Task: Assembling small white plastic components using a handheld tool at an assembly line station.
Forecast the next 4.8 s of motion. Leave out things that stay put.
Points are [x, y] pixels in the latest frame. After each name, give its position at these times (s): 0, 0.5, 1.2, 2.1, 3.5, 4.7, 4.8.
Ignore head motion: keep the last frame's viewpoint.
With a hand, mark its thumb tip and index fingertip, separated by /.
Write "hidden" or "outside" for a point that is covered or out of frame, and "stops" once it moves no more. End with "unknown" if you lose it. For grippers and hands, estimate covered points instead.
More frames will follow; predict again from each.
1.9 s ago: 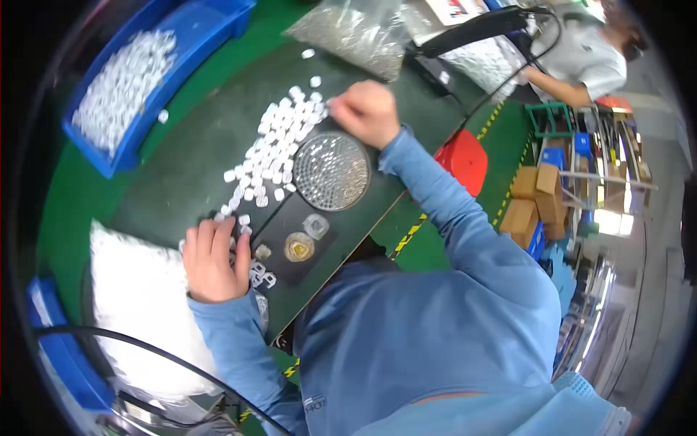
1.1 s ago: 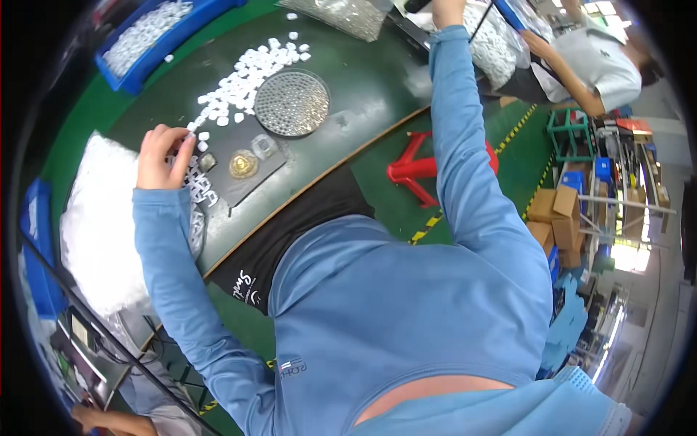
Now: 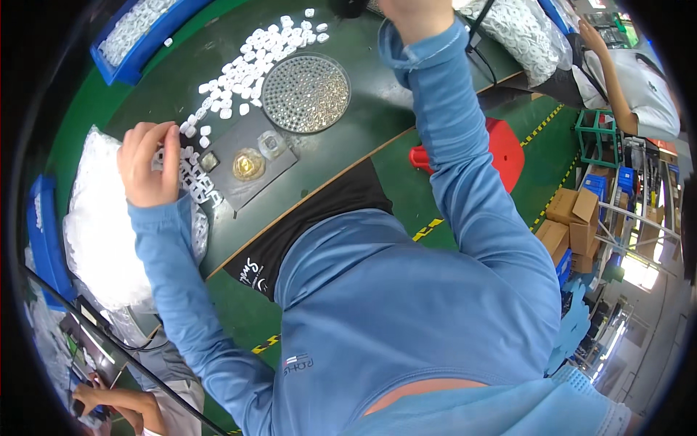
black electric screwdriver: [351, 7] [333, 7] hidden hidden hidden outside outside
small white square plastic cap: [168, 43] [175, 53] [187, 71] [264, 131] hidden [266, 146] [266, 146]
left hand: [175, 129]/[174, 126] [170, 33]/[158, 31] [191, 78]/[184, 74] [244, 141]/[239, 141] [184, 102]/[179, 89] [115, 211]/[115, 191] [115, 210]/[115, 191]

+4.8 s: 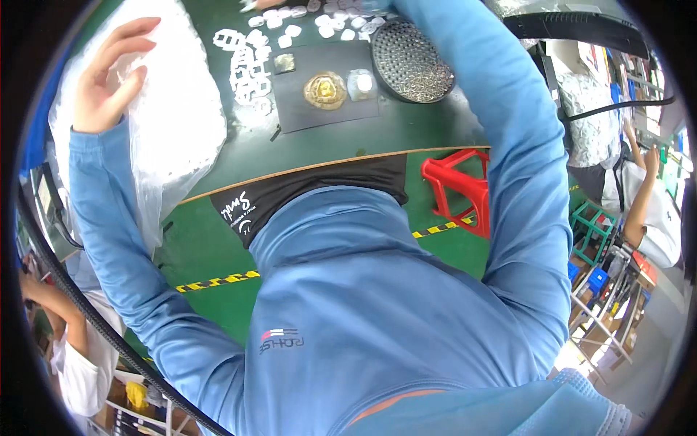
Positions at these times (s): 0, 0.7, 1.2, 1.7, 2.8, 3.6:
white plastic frame piece: hidden hidden hidden hidden [396, 27] [374, 36]
bunch of white plastic frames: [248, 74] [215, 30] [298, 17] [298, 17] [298, 17] hidden
left hand: [133, 68]/[146, 47] [136, 68]/[150, 46] [181, 36]/[173, 24] [237, 7]/outside outside [338, 39]/[358, 32]
right hand: outside [246, 45]/[240, 38] outside outside [395, 41]/outside [389, 20]/outside

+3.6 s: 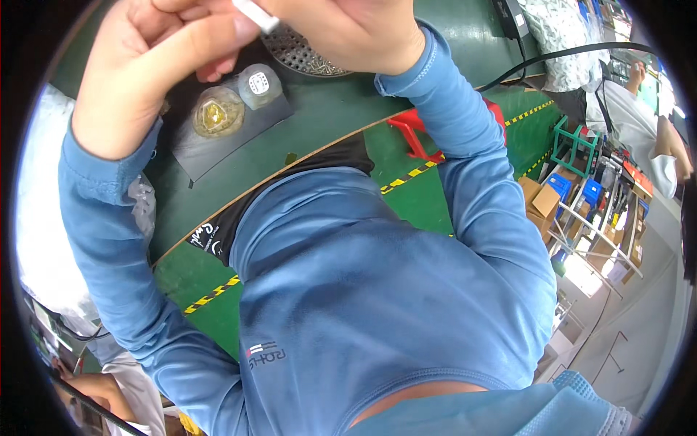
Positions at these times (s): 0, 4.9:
small white square plastic cap: [258, 83] [271, 73]
white plastic frame piece: [256, 14] [266, 74]
left hand: [211, 40]/[239, 16] [269, 90]/[259, 50]

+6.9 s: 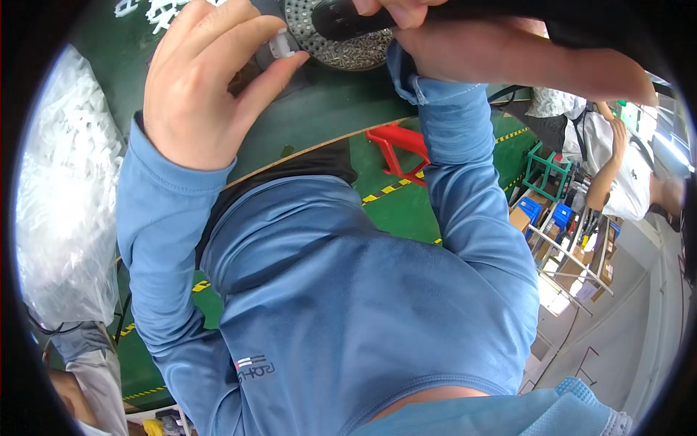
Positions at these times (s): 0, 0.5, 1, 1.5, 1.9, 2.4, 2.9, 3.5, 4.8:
black electric screwdriver: [479, 13] [509, 10] outside outside outside outside outside outside outside
left hand: [279, 61]/[282, 22] [286, 53]/[274, 27] [283, 58]/[283, 32] [314, 58]/[297, 40] [308, 46]/[288, 31] [309, 50]/[282, 26] [296, 53]/[282, 20] [289, 57]/[280, 20] unknown

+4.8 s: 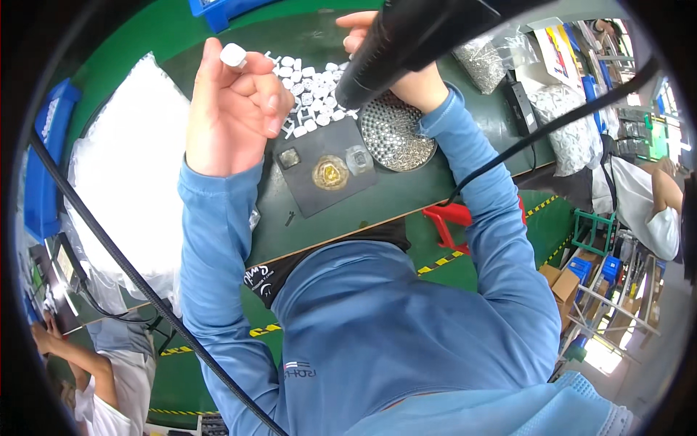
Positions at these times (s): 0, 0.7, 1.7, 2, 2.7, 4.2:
dark rectangular jig plate: [327, 168] [327, 168] [303, 141] [300, 146] [336, 166] [307, 147]
round perforated screw tray: [399, 131] [399, 131] [399, 131] [396, 132] [412, 142] [388, 100]
left hand: [196, 50]/[260, 62] outside [300, 168]/[300, 106] [291, 177]/[295, 113] [320, 197]/[332, 133] [270, 72]/[275, 48]
right hand: [348, 47]/[342, 24] [330, 70]/[325, 57] [380, 70]/[376, 46] [402, 169]/[391, 101] [413, 181]/[401, 122] [382, 36]/[376, 19]

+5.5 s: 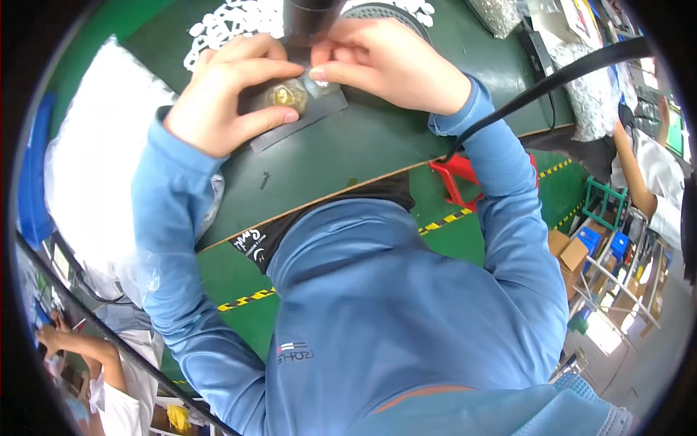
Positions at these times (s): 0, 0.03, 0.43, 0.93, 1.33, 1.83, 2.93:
white plastic frame piece: hidden hidden hidden hidden [231, 42] [319, 72] [326, 75]
left hand: [274, 99]/[279, 59] [259, 92]/[264, 56] [200, 37]/[200, 22] [234, 41]/[244, 25] [231, 37]/[233, 28] [231, 49]/[230, 28] [200, 54]/[224, 39]
right hand: [314, 76]/[318, 64] [316, 77]/[323, 66] [308, 77]/[320, 64] [323, 76]/[328, 66] [291, 90]/[272, 32] [326, 78]/[307, 49] [333, 92]/[317, 60]

